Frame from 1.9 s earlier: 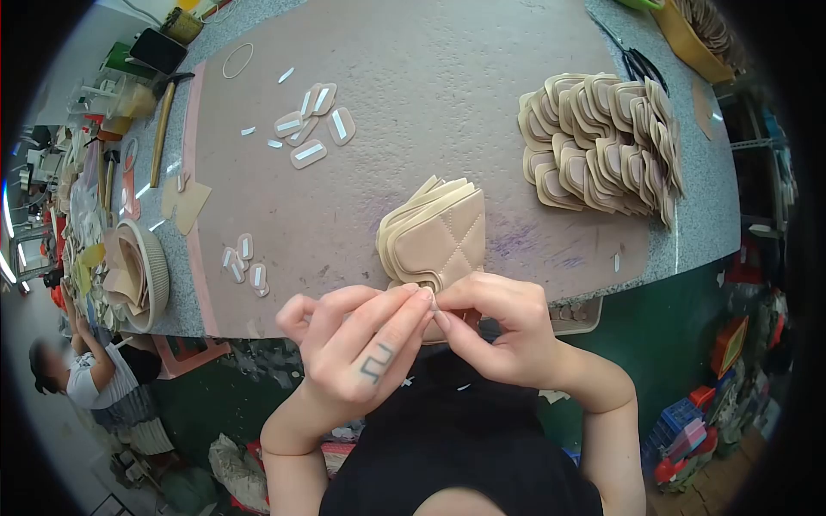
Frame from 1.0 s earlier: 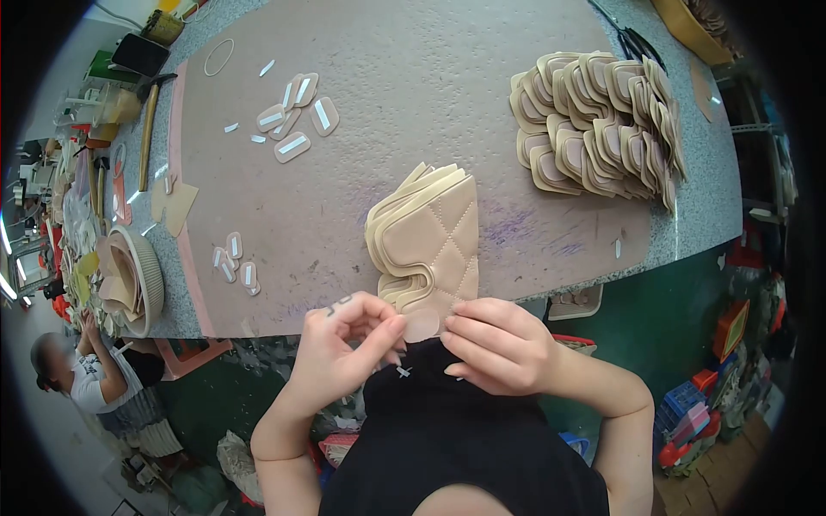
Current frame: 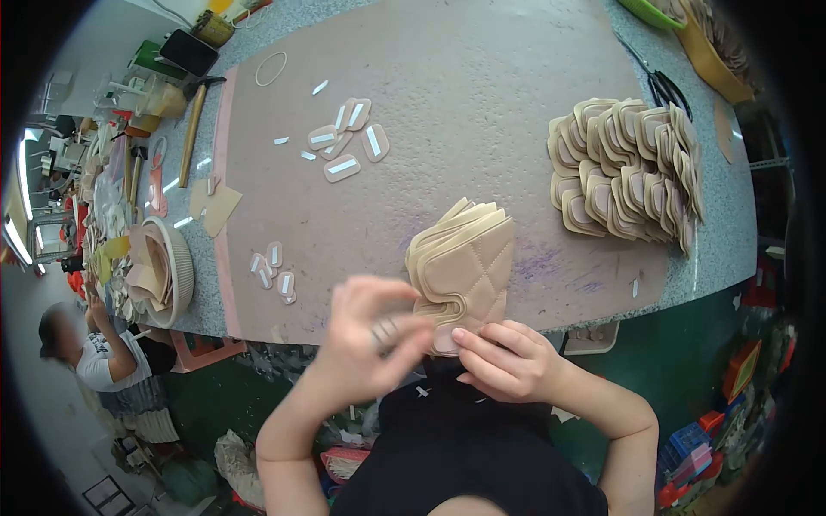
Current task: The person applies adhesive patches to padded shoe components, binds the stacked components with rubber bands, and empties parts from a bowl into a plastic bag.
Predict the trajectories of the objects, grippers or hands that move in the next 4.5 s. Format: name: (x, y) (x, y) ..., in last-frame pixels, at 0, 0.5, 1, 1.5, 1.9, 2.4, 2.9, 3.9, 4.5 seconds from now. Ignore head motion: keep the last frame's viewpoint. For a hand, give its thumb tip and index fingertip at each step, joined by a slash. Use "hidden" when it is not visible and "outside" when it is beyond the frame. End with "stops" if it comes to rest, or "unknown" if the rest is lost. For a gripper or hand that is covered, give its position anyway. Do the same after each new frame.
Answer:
small oval adhesive patch: (445, 339) (452, 341) (452, 341) (452, 341) (452, 341) (452, 341) (452, 341) (494, 329) hidden
large oval adhesive patch: (342, 168) (412, 253) (458, 300) (463, 312) (460, 334) (461, 279) (454, 272) (490, 282) hidden
beige quilted shoe component: (470, 284) (470, 284) (470, 284) (470, 284) (470, 284) (470, 284) (470, 284) (516, 287) (685, 179)
small oval adhesive patch: (275, 254) (275, 254) (275, 254) (275, 254) (275, 254) (275, 254) (275, 254) (275, 254) (342, 243)
left hand: (424, 337)/(431, 314) (401, 259)/(391, 235) (437, 321)/(452, 308) (441, 338)/(458, 316) (414, 349)/(412, 322) (436, 275)/(431, 288) (448, 267)/(427, 276) (448, 307)/(431, 245) (333, 246)/(328, 239)
right hand: (466, 368)/(466, 352) (479, 308)/(481, 282) (470, 325)/(467, 314) (478, 329)/(477, 320) (493, 336)/(491, 327) (487, 321)/(492, 298) (488, 314)/(481, 295) (525, 316)/(537, 284) (584, 265)/(590, 242)

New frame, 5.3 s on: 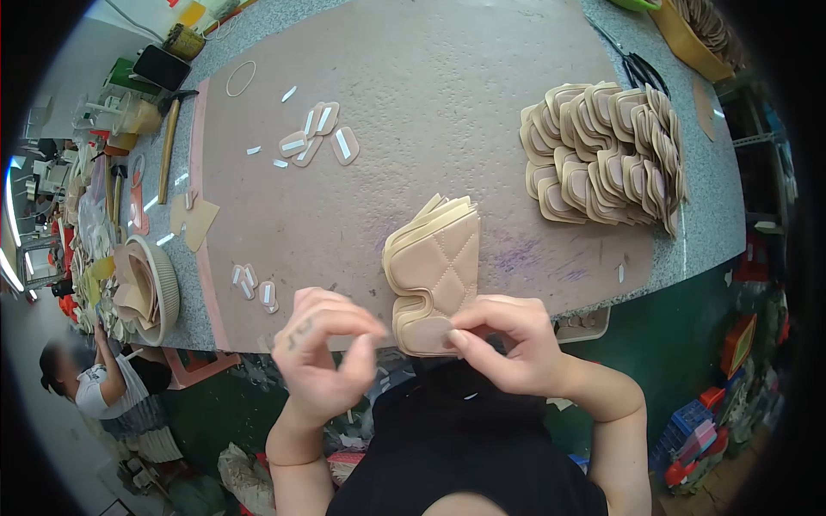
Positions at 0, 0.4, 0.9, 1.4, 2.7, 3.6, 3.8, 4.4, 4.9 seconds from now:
small oval adhesive patch: (431, 333) (418, 348) (419, 336) (417, 336) (421, 333) (421, 333) (421, 333) (421, 333) (635, 252)
large oval adhesive patch: (293, 144) (293, 144) (293, 144) (293, 144) (442, 304) (418, 271) (415, 269) (421, 273) (672, 158)
beige quilted shoe component: (441, 276) (441, 276) (441, 276) (441, 276) (441, 276) (441, 276) (441, 276) (441, 286) (670, 197)
left hand: (383, 345)/(377, 336) (397, 353)/(395, 355) (408, 338)/(398, 340) (342, 175)/(327, 161) (360, 349)/(362, 350) (404, 271)/(387, 269) (404, 305)/(386, 271) (421, 290)/(399, 254) (389, 318)/(363, 267)
right hand: (454, 336)/(448, 327) (455, 398)/(448, 371) (449, 369)/(446, 353) (444, 362)/(443, 348) (469, 308)/(464, 306) (461, 306)/(449, 285) (458, 308)/(448, 286) (450, 300)/(485, 222) (679, 198)/(682, 164)

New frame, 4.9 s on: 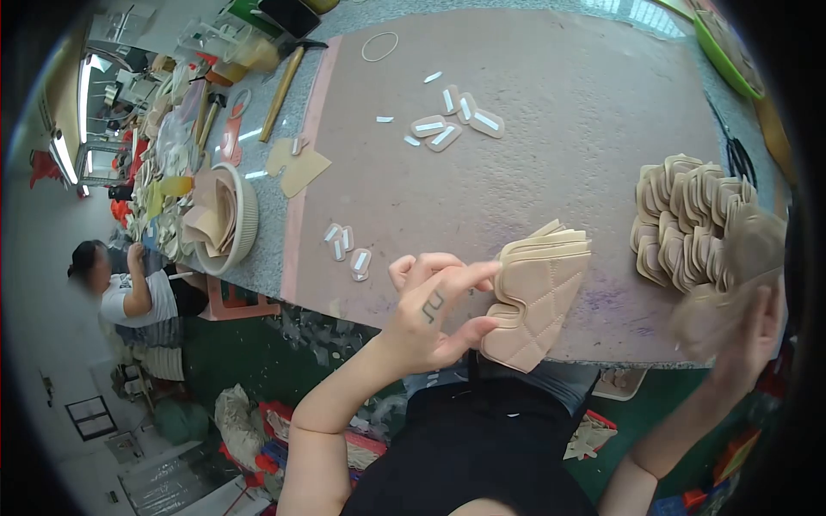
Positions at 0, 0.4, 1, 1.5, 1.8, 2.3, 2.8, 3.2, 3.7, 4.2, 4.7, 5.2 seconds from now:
small oval adhesive patch: (701, 325) (717, 304) (740, 268) stops
large oval adhesive patch: (749, 252) (749, 236) (748, 211) stops
beige quilted shoe component: (738, 286) (751, 246) stops
small oval adhesive patch: (360, 259) (361, 259) (541, 306) (527, 314) (506, 374) (506, 345) stops
large oval adhesive patch: (429, 126) (429, 126) (429, 126) (429, 126) (429, 126) (429, 126) (429, 126) (429, 126) (532, 256) (530, 299) (512, 306) (524, 280)
left hand: (498, 321)/(492, 266) (366, 265)/(354, 251) (526, 308)/(537, 288) (503, 315)/(517, 305) (483, 378)/(494, 372) (495, 340)/(488, 342) (480, 362)/(474, 335) (438, 156)/(432, 147) (521, 263)/(540, 245) (514, 305)/(540, 304) (511, 302)/(499, 294) (524, 277)/(509, 277)
right hand: (745, 289)/(754, 260) (762, 266)/(774, 259) (549, 317)/(547, 312) (541, 328)/(543, 317) (527, 369)/(516, 382) (512, 390)/(524, 365) (515, 379)/(517, 364) (511, 379)/(517, 363) (565, 283)/(559, 267) (546, 322)/(549, 312) (554, 347)/(549, 329) (549, 331)/(547, 307)

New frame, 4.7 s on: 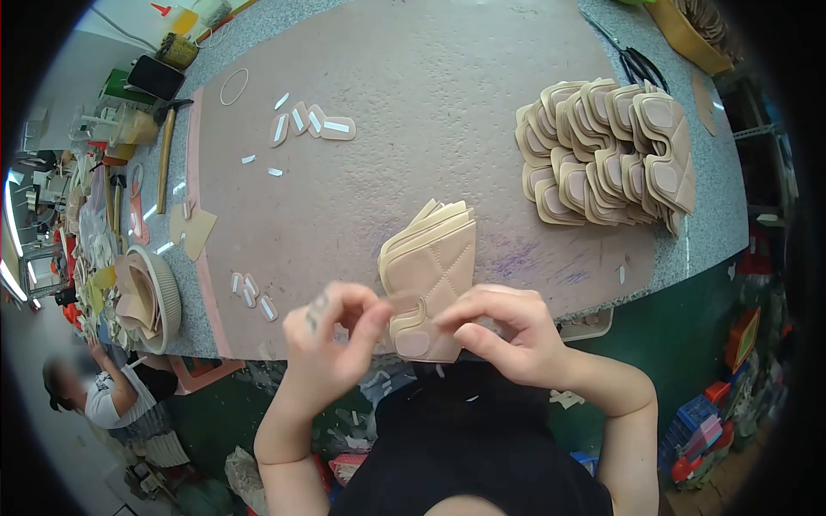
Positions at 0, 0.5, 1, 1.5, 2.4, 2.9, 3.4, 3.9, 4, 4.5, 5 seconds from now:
small oval adhesive patch: (413, 342) (413, 342) (413, 342) (447, 341) (661, 175) stops
large oval adhesive patch: (405, 304) (418, 271) (408, 275) (456, 284) (655, 107) stops
beige quilted shoe component: (436, 281) (436, 281) (436, 281) (483, 299) (671, 144) stops
small oval adhesive patch: (267, 308) (267, 308) (267, 308) (267, 308) (430, 323) (427, 326) (406, 346) (416, 330) stops
large oval adhesive patch: (337, 128) (337, 128) (337, 128) (337, 128) (337, 128) (337, 128) (337, 128) (337, 128) (337, 128) (336, 129) (416, 262)
left hand: (391, 305)/(377, 301) (408, 271)/(395, 276) (412, 305)/(391, 258) (409, 323)/(374, 269) (415, 326)/(412, 309) (408, 349)/(421, 335) (392, 348)/(385, 349) (409, 326)/(398, 326) (401, 331)/(384, 321) (337, 154)/(334, 134) (405, 262)/(386, 243)
right hand: (453, 337)/(443, 319) (457, 316)/(442, 294) (452, 318)/(439, 293) (513, 297)/(522, 269) (429, 335)/(426, 325) (438, 346)/(434, 336) (439, 380)/(435, 363) (442, 363)/(437, 347) (441, 359)/(437, 345) (436, 356)/(434, 345) (425, 273)/(421, 259)

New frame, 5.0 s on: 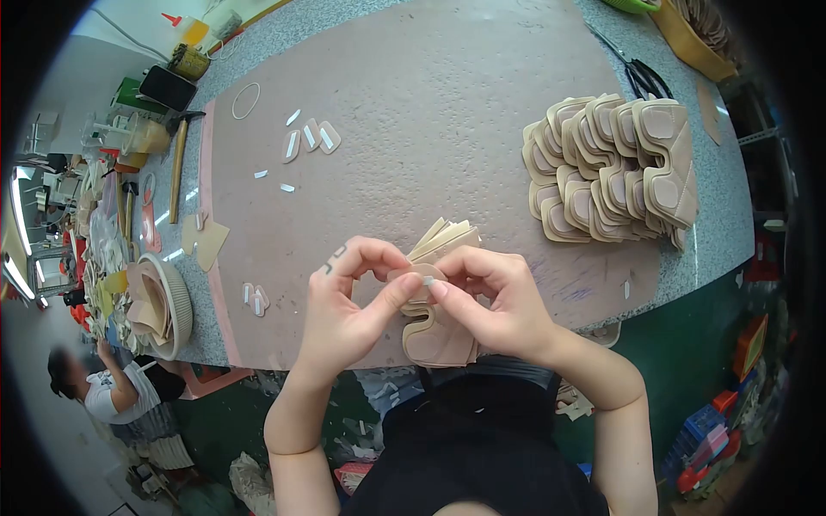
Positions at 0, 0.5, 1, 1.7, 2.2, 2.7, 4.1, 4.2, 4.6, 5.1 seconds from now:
small oval adhesive patch: (423, 346) (423, 346) (423, 346) (423, 346) (423, 346) (531, 309) (671, 183) stops
large oval adhesive patch: (423, 280) (424, 299) (439, 313) (424, 281) (417, 279) (563, 227) (667, 119) stops
beige quilted shoe component: (450, 312) (450, 312) (450, 312) (450, 312) (450, 312) (579, 253) (681, 154) stops
small oval adhesive patch: hidden hidden hidden hidden hidden hidden (432, 339) (439, 349) (425, 363) (431, 350)
left hand: (413, 280)/(395, 262) (408, 317)/(418, 306) (402, 311)/(390, 303) (406, 282)/(385, 282) (422, 293)/(406, 243) (392, 312)/(370, 270) (415, 346)/(425, 338) (391, 361)/(387, 359) (412, 368)/(410, 362) (423, 352)/(411, 355)
right hand: (432, 291)/(428, 278) (437, 317)/(435, 305) (452, 330)/(444, 322) (461, 320)/(448, 297) (455, 324)/(444, 296) (606, 255)/(625, 206) (449, 350)/(444, 342) (462, 356)/(459, 353) (456, 396)/(454, 373) (459, 379)/(458, 366)

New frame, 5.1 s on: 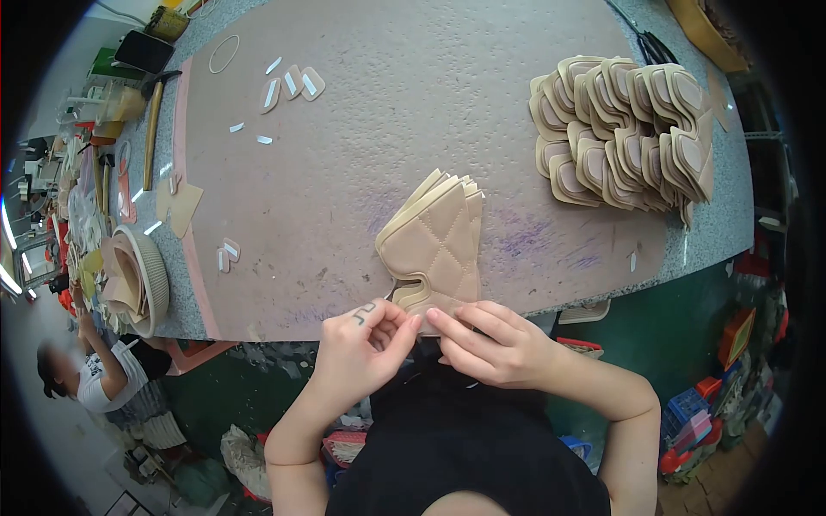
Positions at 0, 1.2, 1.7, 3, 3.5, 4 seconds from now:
large oval adhesive patch: (270, 94) (394, 255) (413, 279) (407, 250) stops
beige quilted shoe component: (440, 254) (440, 254) (440, 254) (440, 254) (437, 260) (725, 157)
left hand: (415, 321)/(402, 324) (397, 251)/(388, 226) (399, 305)/(410, 292) (382, 271)/(355, 258) (422, 268)/(394, 211) (314, 268)/(296, 239)
right hand: (455, 352)/(454, 337) (426, 277)/(419, 261) (435, 300)/(425, 291) (453, 294)/(435, 263) (449, 290)/(448, 237) (746, 174)/(743, 151)

